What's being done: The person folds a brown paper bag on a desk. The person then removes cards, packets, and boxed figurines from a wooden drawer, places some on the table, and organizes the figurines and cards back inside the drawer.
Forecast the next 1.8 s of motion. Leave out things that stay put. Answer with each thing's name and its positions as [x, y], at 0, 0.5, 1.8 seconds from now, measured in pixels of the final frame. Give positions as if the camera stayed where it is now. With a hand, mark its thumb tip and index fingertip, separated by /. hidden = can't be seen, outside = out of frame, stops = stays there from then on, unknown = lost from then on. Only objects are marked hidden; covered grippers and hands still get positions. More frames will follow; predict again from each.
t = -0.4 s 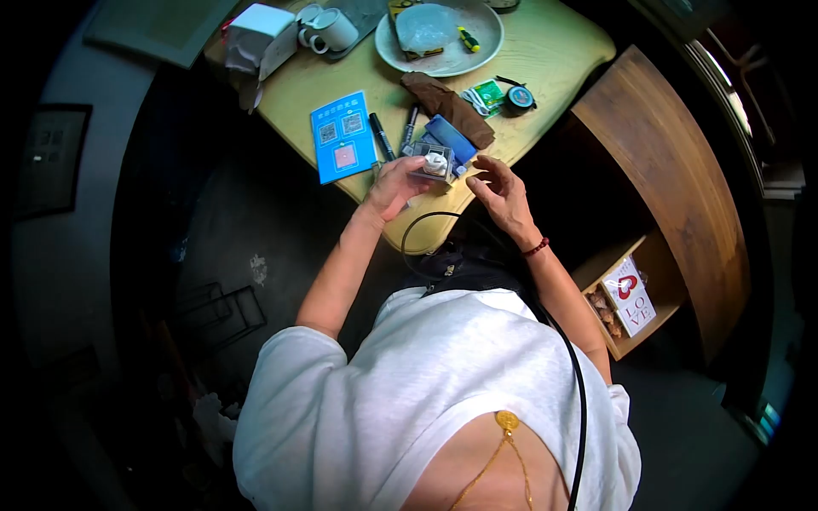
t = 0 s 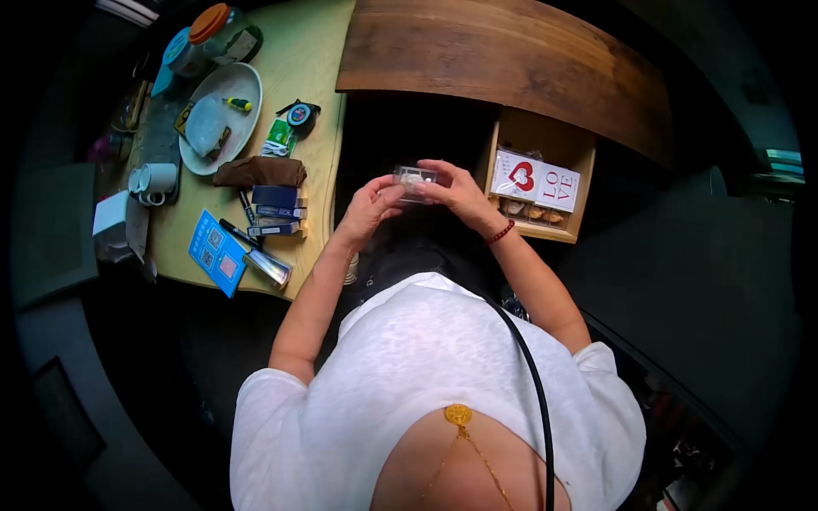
clear box with white figurine: [415, 184] [568, 158] hidden
left hand: [393, 188]/[397, 179] [423, 182]/[421, 182] [408, 184]/[406, 185]
right hand: [420, 184]/[422, 164] [572, 157]/[576, 153] [561, 157]/[559, 158]

